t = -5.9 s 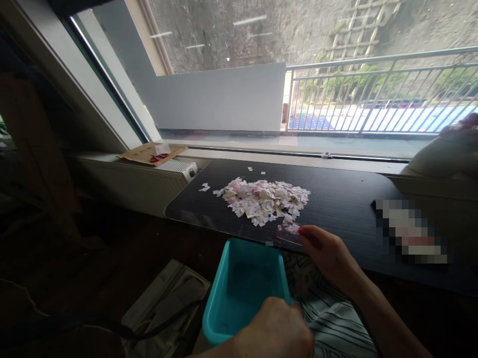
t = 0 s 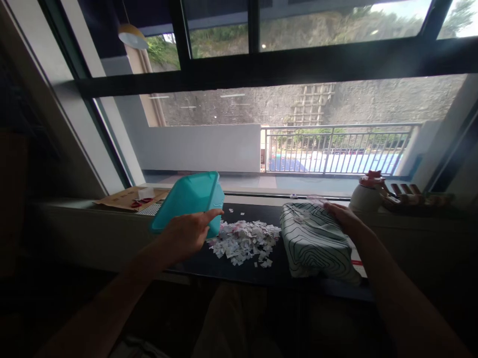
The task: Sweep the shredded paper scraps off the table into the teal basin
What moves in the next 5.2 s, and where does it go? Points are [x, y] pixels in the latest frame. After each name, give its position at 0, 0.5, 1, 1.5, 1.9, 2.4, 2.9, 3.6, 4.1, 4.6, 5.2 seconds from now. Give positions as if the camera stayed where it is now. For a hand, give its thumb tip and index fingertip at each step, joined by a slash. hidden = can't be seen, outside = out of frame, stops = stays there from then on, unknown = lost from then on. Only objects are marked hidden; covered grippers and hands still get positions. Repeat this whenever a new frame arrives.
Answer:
teal plastic basin: [190, 202] [184, 205] [191, 206] [235, 195] [248, 199] [248, 200] [248, 200] [245, 204] [270, 197] [329, 248] [325, 250]
basin covered with line-patterned cloth: [315, 240] [304, 245] [304, 245] [304, 245] [304, 245] [303, 243] [299, 229] [168, 197] [151, 208] [160, 231] [165, 232]
clear plastic protractor: [317, 209] [324, 211] [330, 224] [330, 225] [337, 223] [337, 223] [347, 223] [252, 195] [277, 195] [331, 245] [260, 243]
left hand: [205, 227]/[221, 212] [199, 231]/[215, 215] [202, 228]/[218, 212] [248, 208]/[249, 202] [261, 211]/[262, 207] [304, 283]/[304, 261] [285, 239]/[288, 242] [156, 201]/[165, 204] [137, 215]/[149, 216] [138, 243]/[151, 241] [146, 241]/[153, 244]
right hand: [323, 206]/[322, 208] [332, 208]/[331, 209] [343, 224]/[337, 226] [341, 226]/[337, 229] [350, 224]/[345, 226] [352, 225]/[348, 227] [358, 225]/[355, 226] [254, 192]/[256, 192] [277, 195]/[280, 196] [332, 241]/[333, 243] [267, 242]/[267, 246]

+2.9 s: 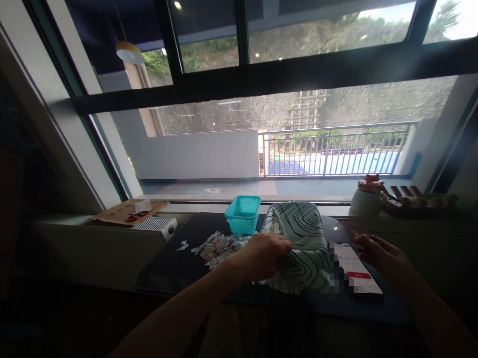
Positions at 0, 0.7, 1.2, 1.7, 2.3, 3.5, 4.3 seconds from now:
teal plastic basin: [243, 215] [242, 215] [268, 207] [331, 261] [327, 265] stops
basin covered with line-patterned cloth: [297, 244] [160, 214] [143, 226] [151, 252] [156, 254] [185, 253] [204, 262]
clear plastic protractor: [347, 235] [250, 205] [274, 204] [332, 256] [258, 258] hidden hidden
left hand: [281, 257]/[285, 260] [148, 221]/[157, 222] [127, 237]/[141, 236] [126, 268]/[141, 264] [134, 267]/[142, 270] [167, 262]/[173, 266] [164, 277]/[191, 270]
right hand: [358, 236]/[355, 237] [252, 202]/[253, 201] [275, 204]/[277, 205] [334, 252]/[335, 254] [265, 256]/[265, 261] [209, 257]/[209, 252] [213, 235]/[217, 243]

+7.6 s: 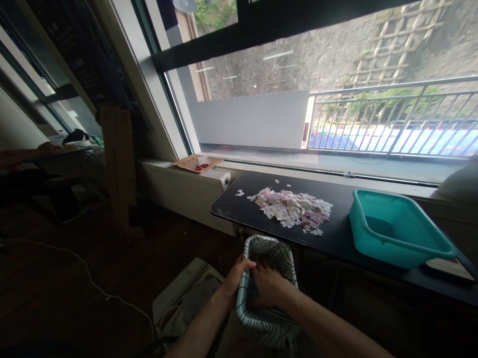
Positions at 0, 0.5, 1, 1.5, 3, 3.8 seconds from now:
basin covered with line-patterned cloth: [267, 282] [263, 284] [263, 287] [271, 291] [268, 291] [262, 290]
left hand: [255, 262]/[258, 253] [254, 254]/[261, 258] [250, 254]/[255, 252] [245, 273]/[245, 274] [240, 270]/[246, 261] [242, 263]/[248, 258]
right hand: [251, 308]/[249, 263] [253, 308]/[249, 261] [279, 242]/[275, 238] [290, 242]/[285, 240] unknown

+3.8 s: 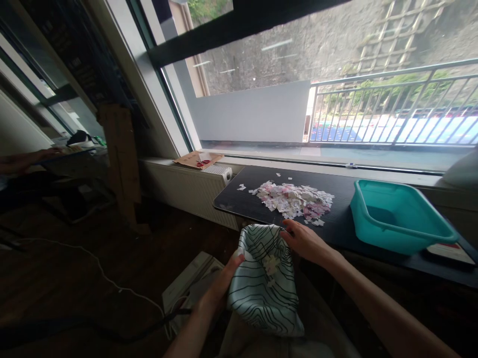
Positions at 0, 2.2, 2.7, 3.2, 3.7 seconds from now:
teal plastic basin: [397, 217] [324, 286] [315, 288] [314, 292] [310, 297]
basin covered with line-patterned cloth: [264, 278] [257, 259] [253, 261] [252, 259] [247, 259]
left hand: [245, 253]/[250, 249] [259, 317]/[291, 282] [278, 335]/[286, 312] [281, 316]/[293, 286] [279, 320]/[289, 276]
right hand: [284, 234]/[283, 227] [296, 314]/[298, 323] [289, 329]/[286, 325] [265, 257]/[250, 258] [259, 244]/[246, 247]

